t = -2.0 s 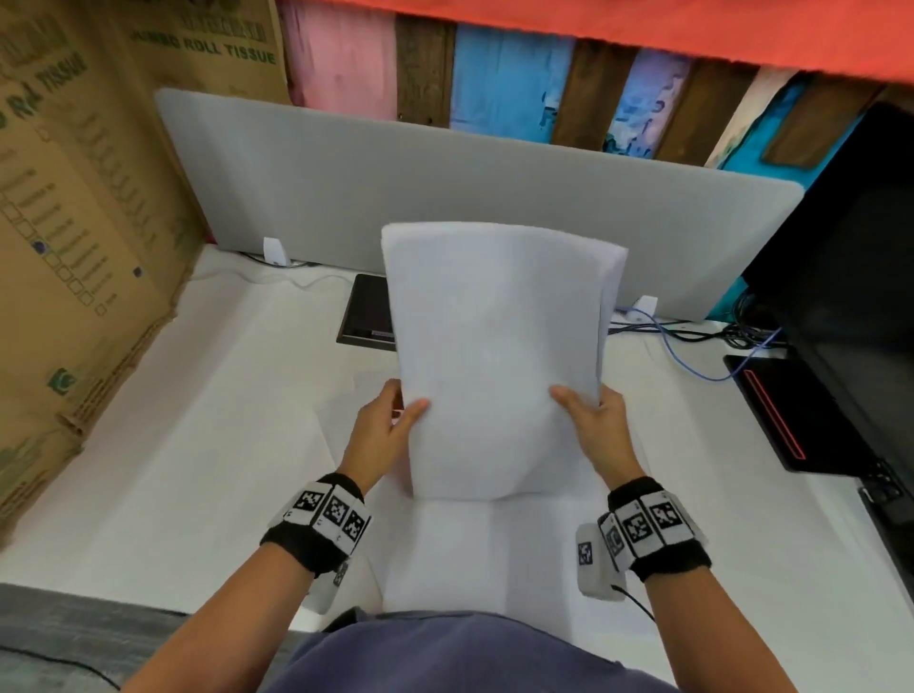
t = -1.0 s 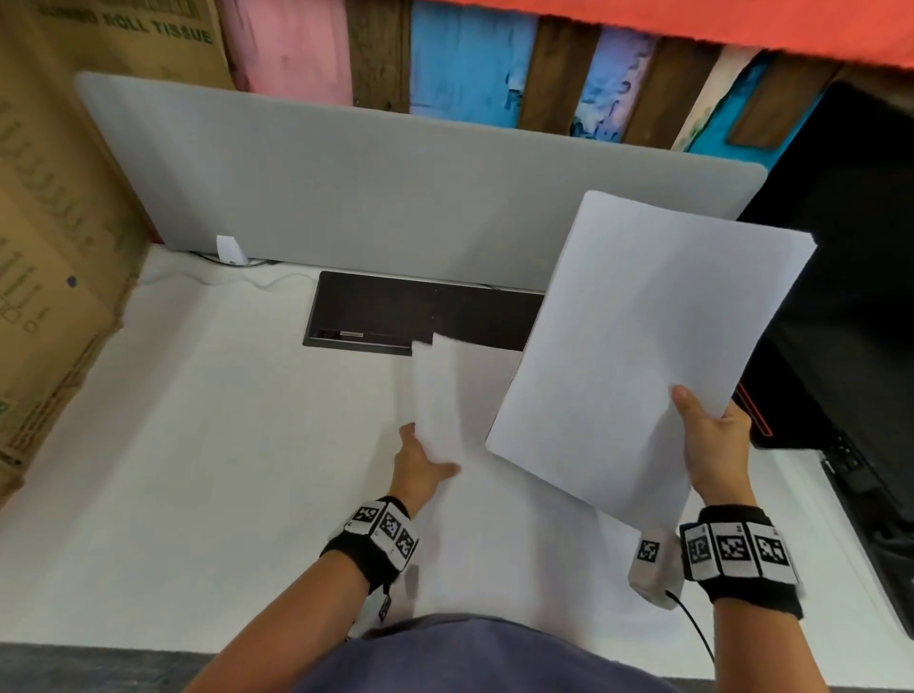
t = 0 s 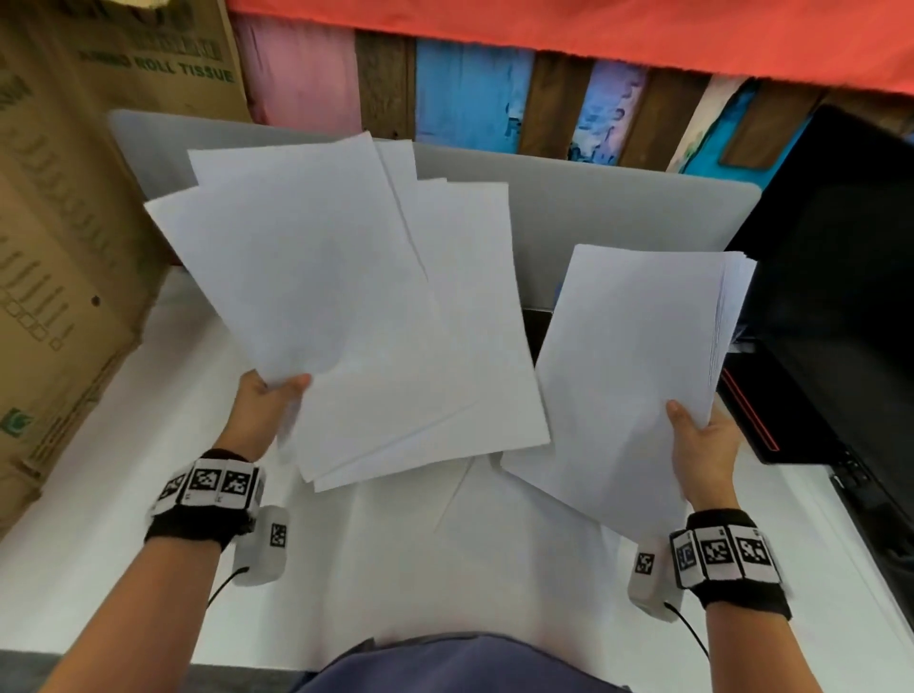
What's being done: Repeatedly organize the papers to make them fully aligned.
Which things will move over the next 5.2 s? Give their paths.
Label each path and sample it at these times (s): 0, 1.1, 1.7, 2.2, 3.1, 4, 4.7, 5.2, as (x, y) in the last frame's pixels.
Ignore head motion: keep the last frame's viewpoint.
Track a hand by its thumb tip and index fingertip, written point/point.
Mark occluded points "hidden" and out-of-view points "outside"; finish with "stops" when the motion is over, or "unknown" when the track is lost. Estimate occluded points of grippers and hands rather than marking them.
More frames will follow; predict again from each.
stack of white paper: (628, 389) (463, 329) (429, 371) (428, 376) (525, 397) (531, 361) (509, 368) (495, 363)
left hand: (308, 376)/(314, 365) (378, 388)/(362, 359) (309, 252)/(328, 280) (315, 254)/(317, 238) (467, 400)/(466, 385) (481, 401)/(465, 368) (421, 247)/(411, 243) (437, 297)/(422, 282)
right hand: (670, 400)/(672, 396) (511, 383)/(528, 351) (525, 277)/(518, 277) (542, 276)/(527, 258) (582, 406)/(587, 402) (599, 402)/(606, 380) (642, 265)/(653, 255) (534, 304)/(577, 265)

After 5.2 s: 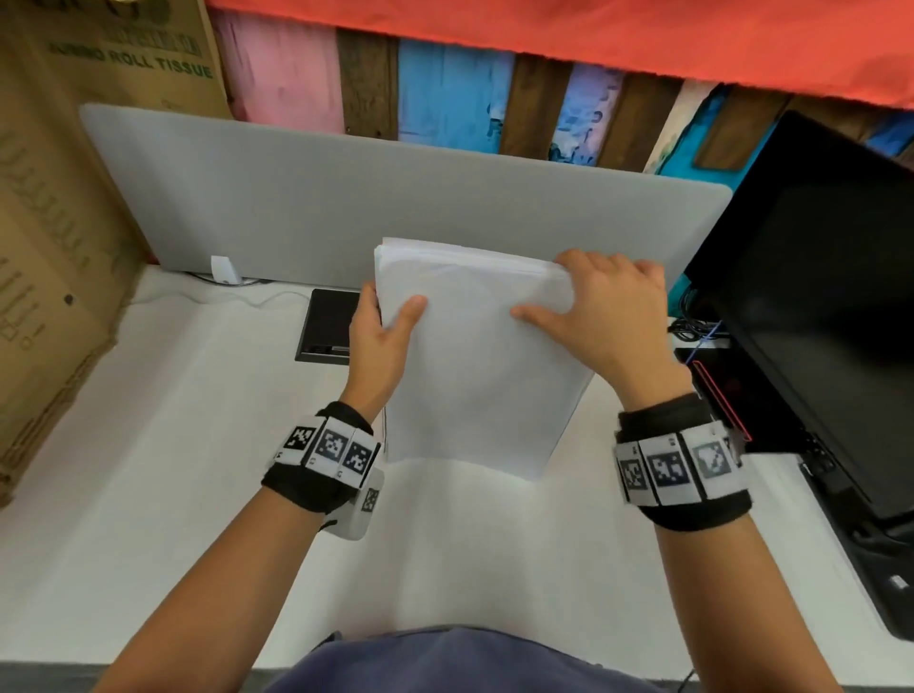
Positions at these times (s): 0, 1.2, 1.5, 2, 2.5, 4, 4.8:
stack of white paper: (478, 357) (472, 343) (459, 386) (459, 389) (464, 398) (442, 363) (446, 377)
left hand: (421, 293)/(407, 278) (370, 357)/(357, 335) (356, 355)/(344, 347) (347, 332)/(312, 312) (390, 346)/(380, 335) (376, 309)/(351, 289) (399, 344)/(353, 300)
right hand: (516, 298)/(558, 261) (554, 369)/(562, 354) (574, 358)/(562, 363) (568, 359)/(571, 352) (485, 372)/(482, 354) (515, 320)/(520, 306) (582, 343)/(588, 311)

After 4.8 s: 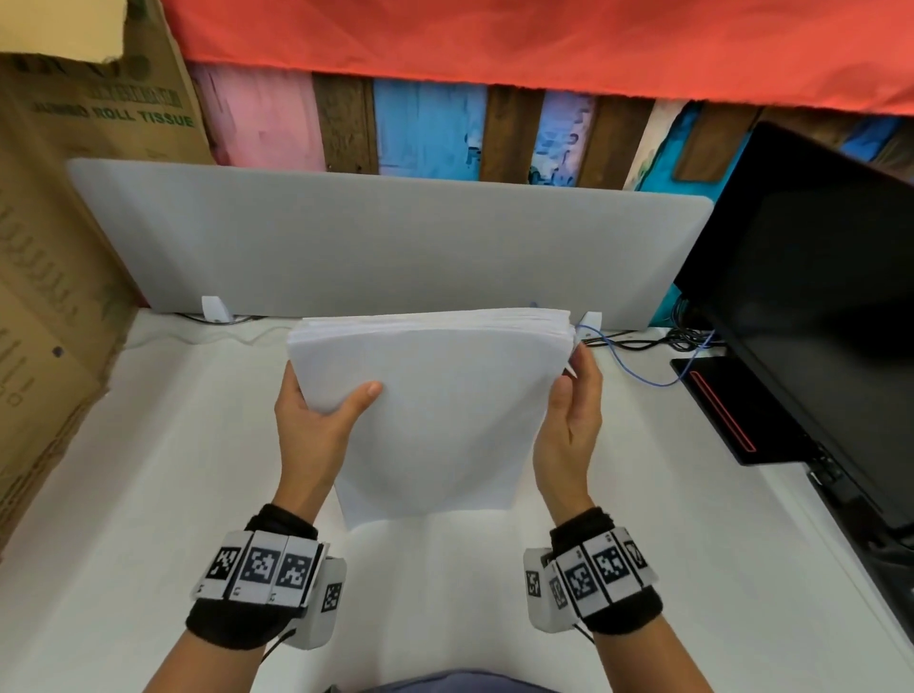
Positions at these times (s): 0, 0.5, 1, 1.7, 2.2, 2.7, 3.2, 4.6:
left hand: (382, 383)/(334, 341) (376, 378)/(330, 341) (371, 373)/(339, 338) (369, 368)/(339, 340) (362, 367)/(332, 323) (372, 369)/(338, 324) (374, 365)/(333, 338) (365, 363)/(337, 328)
right hand: (566, 371)/(571, 338) (565, 360)/(563, 353) (547, 336)/(541, 340) (525, 368)/(547, 326) (547, 354)/(564, 304) (506, 364)/(519, 330) (510, 357)/(523, 329) (564, 354)/(559, 348)

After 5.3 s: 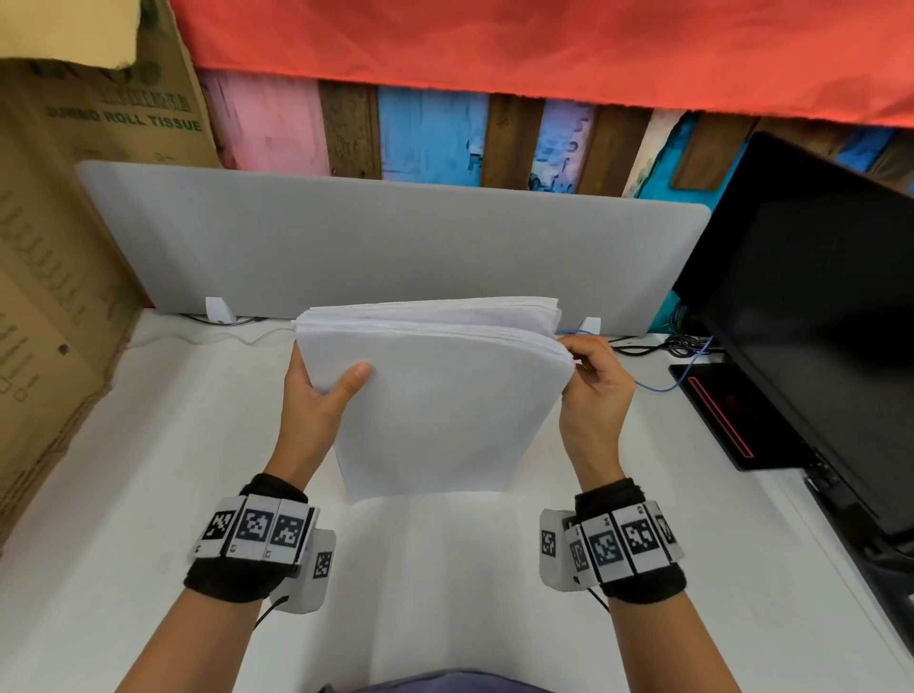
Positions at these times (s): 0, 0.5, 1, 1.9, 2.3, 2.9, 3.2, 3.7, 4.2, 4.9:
stack of white paper: (433, 400) (434, 401) (434, 400) (431, 402) (429, 400) (430, 398) (432, 398) (446, 393) (488, 517) (499, 511)
left hand: (365, 366)/(341, 325) (366, 364)/(332, 324) (363, 359)/(335, 324) (363, 366)/(341, 337) (329, 307)/(335, 309) (347, 318)/(316, 296) (365, 402)/(343, 368) (376, 413)/(364, 385) (429, 512)/(426, 508) (453, 507)/(422, 486)
right hand: (546, 359)/(547, 346) (545, 361)/(541, 344) (557, 347)/(546, 333) (521, 369)/(525, 341) (545, 329)/(529, 313) (541, 309)/(525, 314) (501, 396)/(501, 374) (507, 403)/(509, 385) (542, 506)/(552, 518) (555, 503)/(588, 492)

